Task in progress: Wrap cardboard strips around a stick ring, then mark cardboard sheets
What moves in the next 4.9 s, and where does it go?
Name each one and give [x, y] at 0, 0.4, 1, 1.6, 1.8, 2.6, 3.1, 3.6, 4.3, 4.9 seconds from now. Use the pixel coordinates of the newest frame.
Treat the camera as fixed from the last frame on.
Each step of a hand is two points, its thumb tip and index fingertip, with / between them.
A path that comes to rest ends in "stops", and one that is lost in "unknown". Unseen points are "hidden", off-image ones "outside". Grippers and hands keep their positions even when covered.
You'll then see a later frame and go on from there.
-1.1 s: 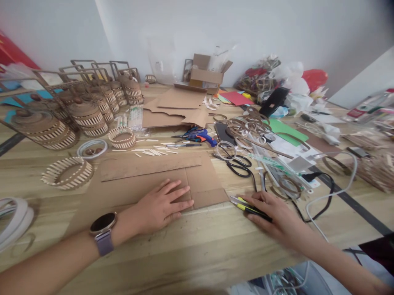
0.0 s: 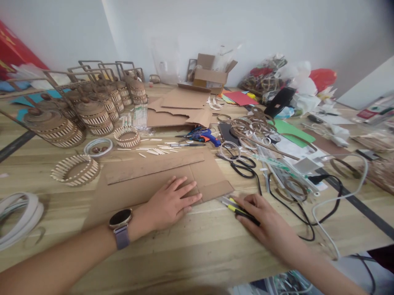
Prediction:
yellow and black utility knife: [244, 213] [252, 225] [252, 225] [241, 216] [240, 211] [234, 211] [233, 216] [226, 223] [224, 226] [219, 219]
left hand: [191, 208]/[201, 196] [190, 207]/[201, 197] [191, 209]/[201, 197] [194, 210]/[202, 196] [197, 206]/[203, 193] [179, 204]/[189, 193] [178, 202]/[188, 194] [179, 202]/[188, 194] [165, 200]/[176, 191] [174, 198]/[183, 189]
right hand: [239, 213]/[230, 200] [249, 193]/[245, 183] [276, 151]/[277, 159] [242, 224]/[238, 206] [240, 215]/[235, 200] [234, 216]/[226, 201] [233, 222]/[226, 206] [228, 229]/[218, 211] [223, 229]/[214, 210] [219, 224]/[212, 206]

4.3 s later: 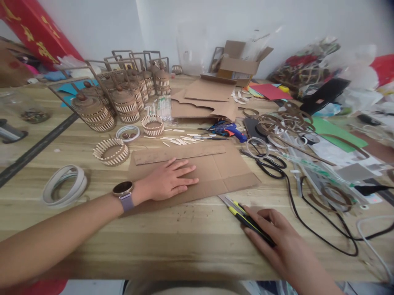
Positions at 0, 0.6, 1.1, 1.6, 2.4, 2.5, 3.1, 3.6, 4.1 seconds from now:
yellow and black utility knife: [248, 221] [244, 214] [246, 220] [231, 215] [218, 229] [212, 227] [169, 234] [166, 230] [169, 225]
creased cardboard sheet: [188, 173] [191, 172] [193, 174] [190, 173] [193, 172] [193, 171] [199, 172] stops
left hand: [187, 188]/[197, 181] [196, 187]/[204, 180] [192, 184]/[202, 178] [192, 182]/[202, 176] [192, 182]/[202, 176] [192, 182]/[202, 176] [192, 182]/[203, 176] [191, 182]/[203, 177] [191, 184]/[203, 179]
right hand: [247, 224]/[237, 205] [242, 218]/[235, 200] [244, 220]/[236, 203] [233, 221]/[226, 202] [217, 232]/[210, 208] [213, 234]/[205, 211] [178, 242]/[165, 221] [177, 237]/[164, 221] [177, 232]/[163, 216]

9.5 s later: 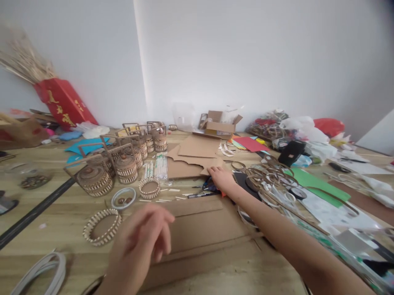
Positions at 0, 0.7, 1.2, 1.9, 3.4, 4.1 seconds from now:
large cardboard sheet with torn corner: [188, 170] [188, 170] [192, 158] [199, 162] [191, 199] [192, 214]
cardboard sheet with scalloped edge: [197, 161] [196, 160] [197, 150] [203, 153] [198, 162] [198, 162]
small stick ring: [150, 188] [150, 188] [150, 188] [150, 188] [114, 206] [136, 187]
left hand: [154, 224]/[163, 225] [180, 168]/[181, 170] [177, 152]/[179, 154] [180, 166]/[180, 165] [142, 201]/[147, 202] [148, 188]/[144, 186]
right hand: [208, 179]/[208, 173] [201, 179]/[199, 173] [206, 156]/[204, 150] [221, 157]/[220, 152] [237, 236]/[222, 228] [236, 262]/[218, 252]

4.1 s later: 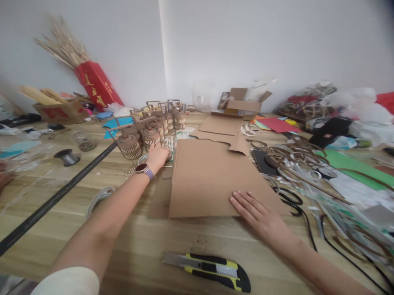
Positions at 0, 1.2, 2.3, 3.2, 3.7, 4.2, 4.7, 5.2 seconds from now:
long cardboard strip: hidden hidden [200, 176] [205, 192] [208, 203] [211, 212] [212, 214] [212, 217]
large cardboard sheet with torn corner: [209, 178] [210, 169] hidden [210, 172] stops
left hand: [171, 156]/[167, 153] [178, 214]/[192, 209] unknown
right hand: [247, 213]/[231, 200] [243, 258]/[234, 252] [228, 183]/[222, 175] unknown

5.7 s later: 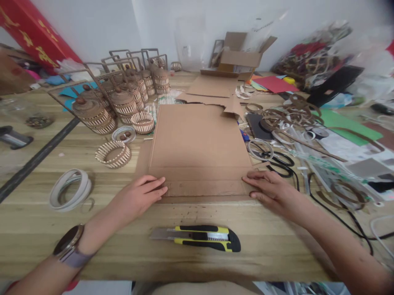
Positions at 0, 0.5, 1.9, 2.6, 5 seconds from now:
long cardboard strip: [202, 188] [202, 188] [204, 188] [207, 187] [212, 188]
left hand: [157, 193]/[167, 190] [160, 193]/[167, 190] [155, 191]/[169, 190] [169, 193]/[165, 193] [204, 184]/[232, 189]

